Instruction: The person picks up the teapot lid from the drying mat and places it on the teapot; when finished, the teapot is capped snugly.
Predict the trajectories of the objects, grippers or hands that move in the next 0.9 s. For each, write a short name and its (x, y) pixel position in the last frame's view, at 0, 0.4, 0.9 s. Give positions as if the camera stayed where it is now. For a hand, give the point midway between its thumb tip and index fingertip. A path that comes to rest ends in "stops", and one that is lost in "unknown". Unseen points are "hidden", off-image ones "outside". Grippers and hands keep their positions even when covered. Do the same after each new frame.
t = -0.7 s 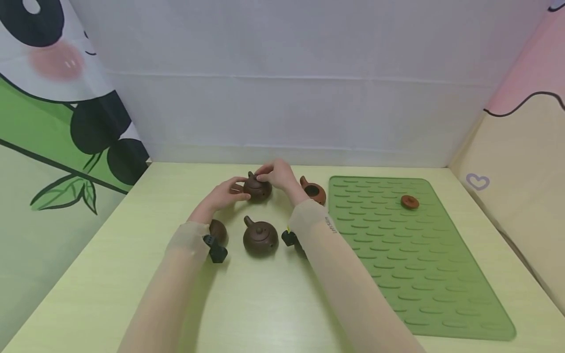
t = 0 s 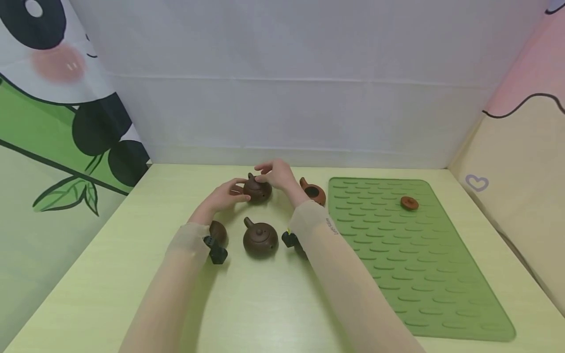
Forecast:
right hand: (248, 173) (253, 159) (285, 130)

